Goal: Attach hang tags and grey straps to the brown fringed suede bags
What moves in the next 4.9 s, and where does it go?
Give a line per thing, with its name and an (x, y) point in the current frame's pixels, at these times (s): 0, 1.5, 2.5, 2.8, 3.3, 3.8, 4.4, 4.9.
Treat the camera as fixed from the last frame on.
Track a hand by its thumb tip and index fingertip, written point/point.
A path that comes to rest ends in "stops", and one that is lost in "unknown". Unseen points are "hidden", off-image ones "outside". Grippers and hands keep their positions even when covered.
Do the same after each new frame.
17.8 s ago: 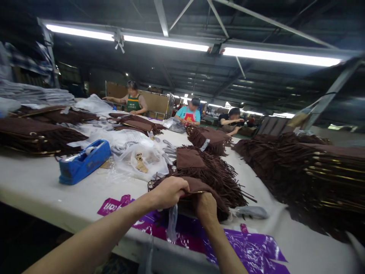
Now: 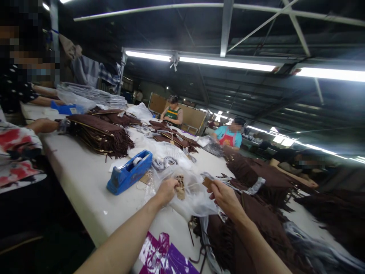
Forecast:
brown fringed suede bag: (245, 240) outside outside outside outside outside outside outside
brown cardboard hang tag: (208, 183) outside outside outside outside outside hidden hidden
left hand: (174, 188)/(179, 189) outside (224, 250)/(227, 256) (223, 263)/(223, 259) (221, 254)/(226, 262) (228, 255)/(232, 265) (224, 250)/(229, 252) (223, 249)/(229, 249)
right hand: (213, 184)/(209, 191) outside outside outside/(248, 269) outside (244, 266)/(238, 263) (242, 264)/(244, 269) (235, 260)/(226, 244)

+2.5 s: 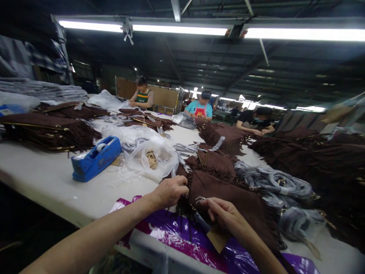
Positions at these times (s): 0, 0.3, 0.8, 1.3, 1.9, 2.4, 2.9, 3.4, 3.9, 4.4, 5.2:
brown fringed suede bag: (229, 200) (228, 200) (229, 202) (229, 202) (229, 206) (227, 206) (228, 208) (229, 207) (230, 206) (229, 206) (230, 202)
brown cardboard hang tag: (218, 237) (219, 234) (224, 239) (216, 231) hidden hidden hidden (209, 224) (211, 227) (210, 225) (208, 215)
left hand: (182, 191)/(185, 195) (183, 200)/(183, 198) (182, 196)/(186, 199) (185, 194)/(187, 199) (183, 192)/(186, 191) (182, 191)/(185, 190) (182, 188)/(185, 189) (186, 190)/(188, 190) (178, 185)/(180, 185) (180, 191)/(182, 192) (185, 183)/(189, 185)
right hand: (207, 200)/(199, 206) (202, 195)/(197, 196) (198, 202)/(196, 206) (192, 195)/(190, 195) (192, 194)/(193, 197) (188, 194)/(183, 187) (189, 188)/(189, 188) (188, 187)/(189, 187) (189, 193)/(188, 185) (187, 186)/(188, 187) (193, 187)/(196, 179)

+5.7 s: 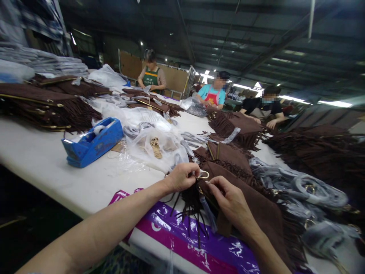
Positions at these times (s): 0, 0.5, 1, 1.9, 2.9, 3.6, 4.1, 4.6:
brown fringed suede bag: (251, 209) (250, 208) (249, 209) (249, 209) (246, 207) (247, 204) stops
left hand: (192, 178)/(198, 180) (193, 178)/(195, 179) (192, 178)/(194, 177) (191, 176)/(195, 177) (196, 179)/(197, 180) (195, 180)/(197, 181) (193, 178)/(194, 179) (188, 169)/(189, 169)
right hand: (210, 185)/(209, 189) (207, 183)/(205, 182) (204, 181)/(201, 182) (207, 181)/(203, 180) (204, 181)/(200, 182) (203, 182)/(199, 182) (206, 183)/(203, 180) (199, 177)/(195, 178)

